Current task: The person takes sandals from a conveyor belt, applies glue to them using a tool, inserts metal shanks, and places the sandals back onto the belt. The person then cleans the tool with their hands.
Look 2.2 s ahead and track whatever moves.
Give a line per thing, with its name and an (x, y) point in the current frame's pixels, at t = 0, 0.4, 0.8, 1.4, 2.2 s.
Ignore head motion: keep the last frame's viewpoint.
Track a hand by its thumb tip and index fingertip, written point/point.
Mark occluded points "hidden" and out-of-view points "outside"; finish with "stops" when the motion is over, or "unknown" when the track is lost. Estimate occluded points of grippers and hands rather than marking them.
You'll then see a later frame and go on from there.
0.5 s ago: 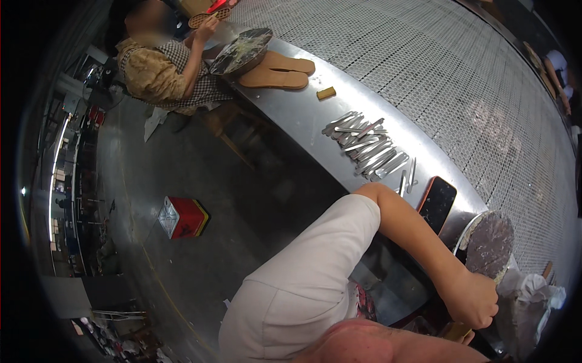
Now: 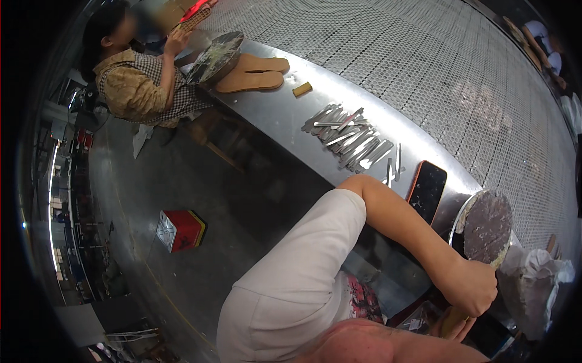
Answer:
yellow glue brush: (453, 321) (456, 306) (456, 303) (458, 303) (452, 301)
left hand: (466, 304)/(471, 298) (457, 290)/(462, 285) (462, 283)/(471, 283) (470, 280)/(478, 282) (461, 281)/(469, 279)
right hand: (462, 311)/(462, 298) (458, 306)/(455, 298) (456, 312)/(451, 309) (462, 310)/(453, 303) (451, 310)/(445, 309)

